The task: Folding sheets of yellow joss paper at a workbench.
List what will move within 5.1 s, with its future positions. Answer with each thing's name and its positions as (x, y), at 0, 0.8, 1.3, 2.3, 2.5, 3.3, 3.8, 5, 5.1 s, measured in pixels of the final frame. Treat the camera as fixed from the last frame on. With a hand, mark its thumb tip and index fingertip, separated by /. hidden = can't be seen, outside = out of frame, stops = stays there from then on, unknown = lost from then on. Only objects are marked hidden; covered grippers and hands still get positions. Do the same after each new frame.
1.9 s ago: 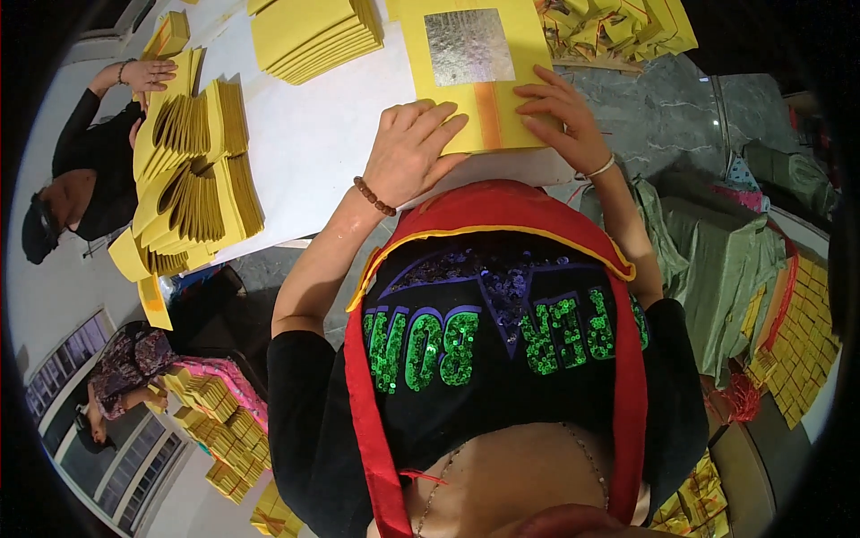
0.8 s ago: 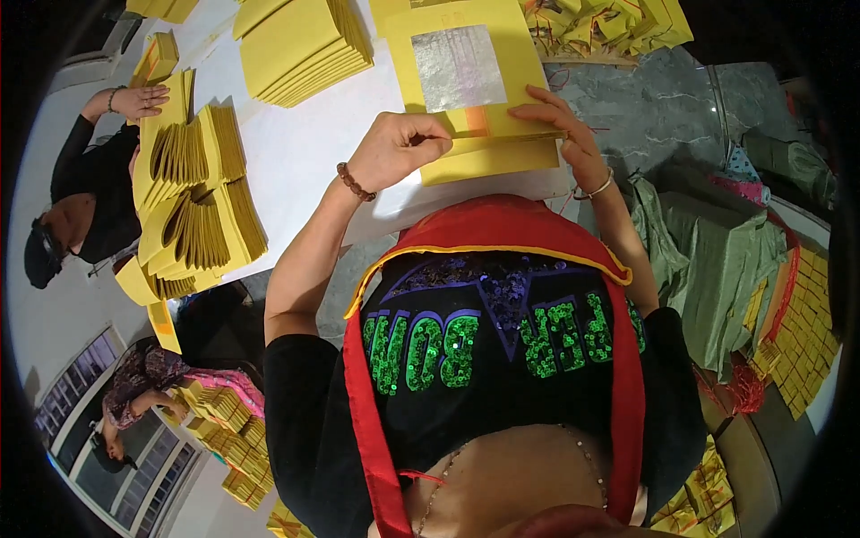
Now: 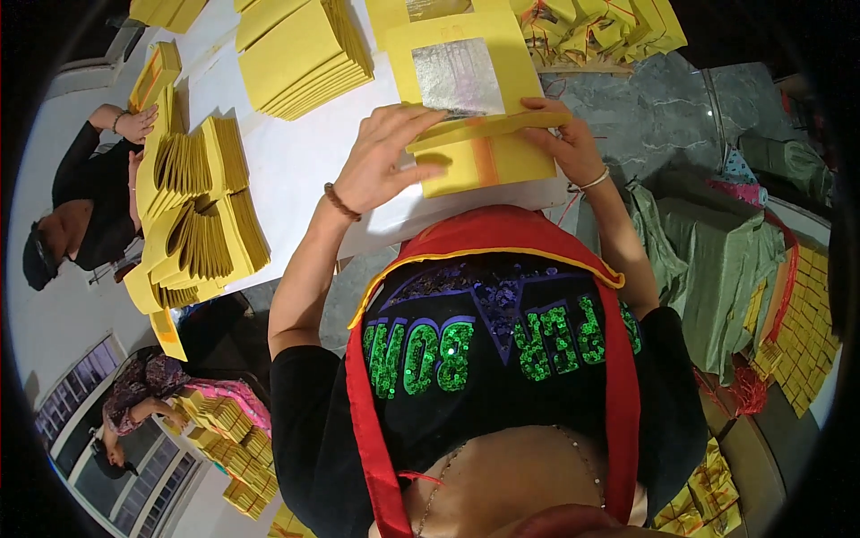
yellow joss paper sheets with silver foil: (464, 85) (463, 83) (464, 91) (463, 91) (463, 91) (462, 91) (467, 93) (467, 110) (467, 110)
left hand: (440, 159)/(440, 120) (452, 149)/(447, 135) (463, 165)/(464, 152) (456, 138)/(459, 143) (451, 137)/(455, 144) (453, 138)/(459, 146) (403, 142)/(429, 112) (421, 132)/(425, 131) (421, 129)/(425, 129)
right hand: (526, 133)/(519, 117) (526, 129)/(520, 113) (526, 137)/(519, 118) (523, 136)/(520, 101) (523, 136)/(520, 101) (523, 136)/(520, 99) (526, 136)/(520, 122) (520, 127)/(527, 99) (519, 127)/(524, 96)

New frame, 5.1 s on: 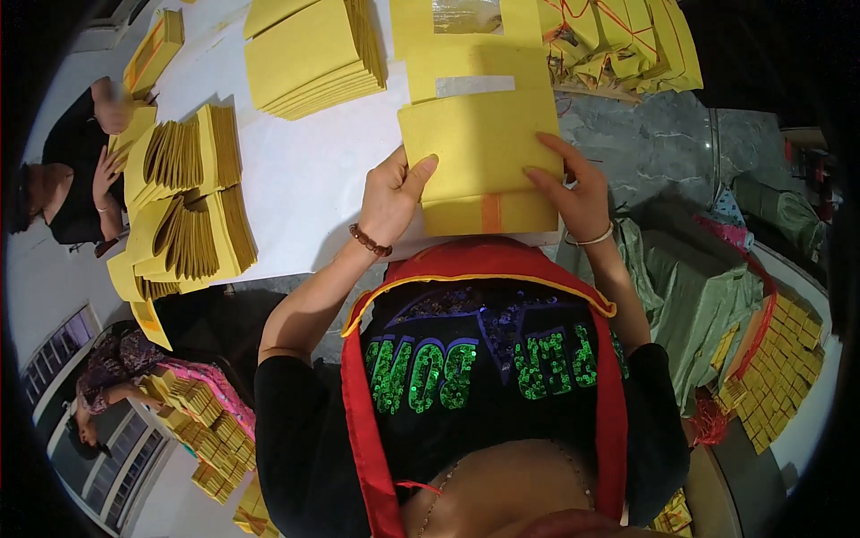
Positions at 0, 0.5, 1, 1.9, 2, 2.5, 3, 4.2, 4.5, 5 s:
yellow joss paper sheets with silver foil: (481, 143) (481, 143) (484, 141) (483, 141) (482, 143) (485, 141) (480, 140) (343, 142) (342, 140) (334, 141)
left hand: (432, 158)/(435, 156) (432, 151)/(424, 162) (488, 173)/(487, 127) (477, 171)/(479, 129) (486, 176)/(485, 130) (495, 193)/(502, 146) (490, 177)/(503, 140) (367, 169)/(355, 140) (363, 167)/(351, 137) (412, 182)/(418, 160)
right hand: (531, 173)/(542, 140) (527, 165)/(535, 135) (526, 167)/(537, 136) (498, 173)/(509, 123) (496, 173)/(508, 123) (497, 170)/(513, 120) (528, 150)/(529, 110) unknown

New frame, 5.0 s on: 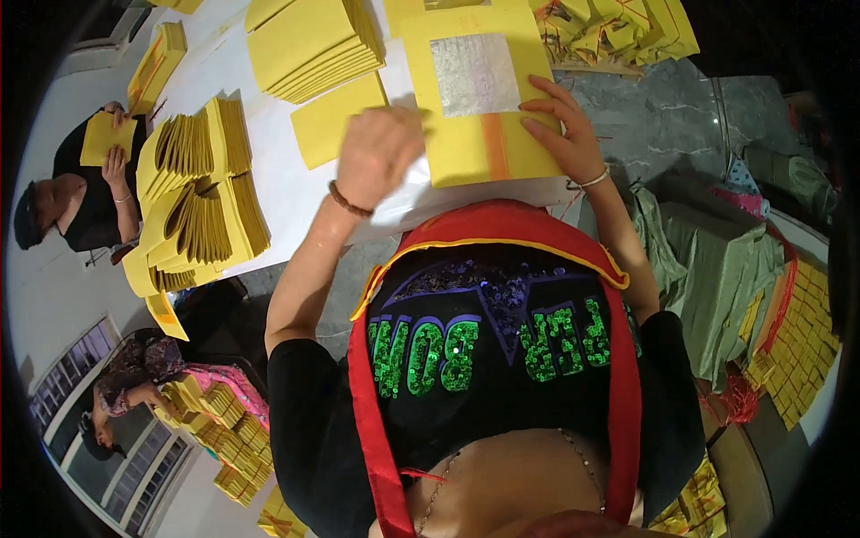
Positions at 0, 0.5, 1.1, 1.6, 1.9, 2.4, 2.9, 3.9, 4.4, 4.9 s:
yellow joss paper sheets with silver foil: (481, 94) (481, 94) (480, 84) (485, 98) (488, 134) (483, 98) (483, 97) (486, 93) (481, 91) (326, 100)
left hand: (414, 144)/(417, 122) (463, 176)/(463, 164) (444, 131)/(444, 134) (430, 140)/(451, 113) (438, 169)/(451, 147) (432, 129)/(427, 131) (432, 122)/(407, 88) (494, 127)/(492, 79) (490, 138)/(504, 101) (331, 138)/(335, 95)
right hand: (527, 124)/(525, 110) (550, 107)/(531, 118) (536, 135)/(525, 104) (539, 139)/(529, 117) (544, 172)/(532, 151) (527, 119)/(542, 74) (525, 115)/(535, 82) (499, 188)/(494, 135) (558, 131)/(543, 92) (577, 105)/(556, 88)

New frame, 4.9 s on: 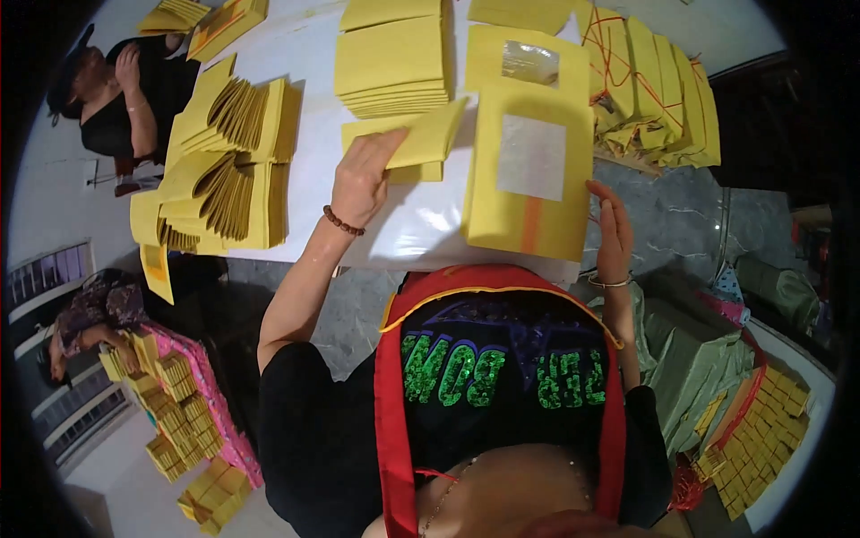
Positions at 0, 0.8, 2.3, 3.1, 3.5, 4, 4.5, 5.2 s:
yellow joss paper sheets with silver foil: (410, 139) (391, 150) stops
yellow joss paper sheets with silver foil: (531, 169) (531, 169) (530, 173) (528, 169) (529, 167) (529, 172) (523, 202) (525, 190)
left hand: (387, 169)/(407, 132) (392, 175)/(406, 146) (498, 238)/(501, 229) (492, 212)/(489, 216) (494, 205)/(492, 208) (480, 194)/(506, 177) (481, 225)/(485, 216) (488, 193)/(482, 165)
right hand: (605, 206)/(591, 186) (578, 207)/(570, 189) (586, 213)/(560, 217) (600, 209)/(562, 208) (565, 221)/(560, 204) (563, 215)/(569, 192) (552, 251)/(553, 238) (562, 217)/(568, 196)

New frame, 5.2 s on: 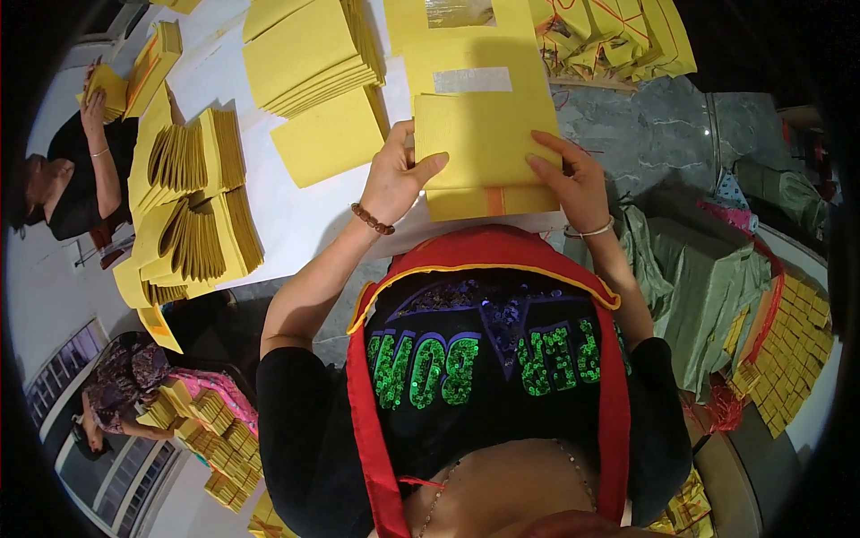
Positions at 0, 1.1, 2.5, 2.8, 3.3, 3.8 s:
yellow joss paper sheets with silver foil: (485, 140) (485, 141) (328, 143) (334, 135) stops
left hand: (443, 154)/(431, 126) (497, 175)/(500, 135) (330, 167)/(334, 135) (335, 157)/(344, 126) (359, 162)/(349, 130) (347, 138)/(346, 125)
right hand: (533, 161)/(535, 135) (529, 161)/(535, 136) (574, 157)/(557, 135) (563, 160)/(548, 144) (545, 167)/(540, 149) (527, 180)/(527, 162)

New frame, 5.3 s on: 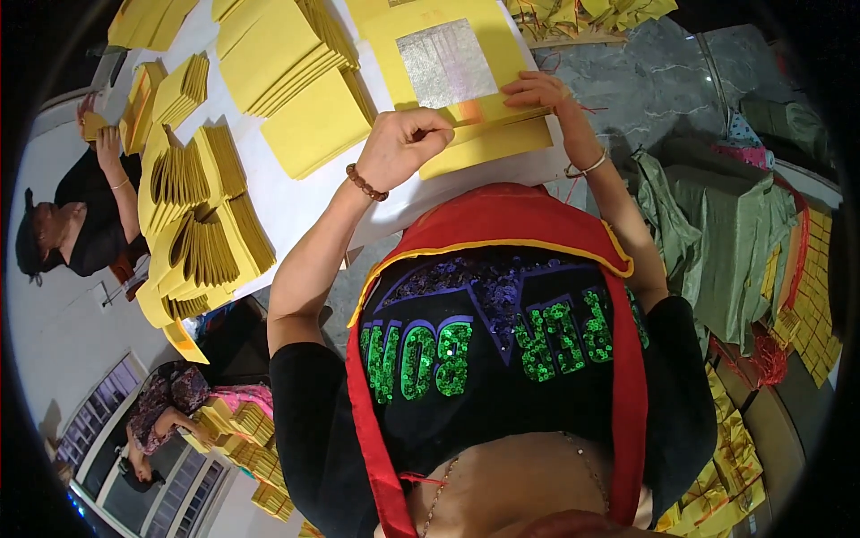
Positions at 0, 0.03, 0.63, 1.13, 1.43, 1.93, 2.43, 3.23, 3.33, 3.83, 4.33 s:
yellow joss paper sheets with silver foil: (453, 73) (453, 73) (453, 67) (474, 127) (472, 104) (463, 87) stops
left hand: (445, 136)/(444, 138) (445, 136)/(445, 138) (444, 153)/(443, 113) (419, 177)/(443, 151) (420, 130)/(415, 130) (419, 98)/(404, 119) (414, 97)/(400, 120) (480, 118)/(484, 75) (482, 121)/(484, 76) (466, 119)/(464, 69) (472, 129)/(467, 74)
right hand: (552, 94)/(510, 102) (552, 95)/(510, 102) (516, 118)/(510, 97) (534, 145)/(520, 128) (520, 129)/(517, 112) (510, 105)/(513, 62) (507, 100)/(512, 61) (503, 98)/(509, 58) (503, 99)/(510, 60) (481, 161)/(482, 101) (485, 153)/(484, 95)

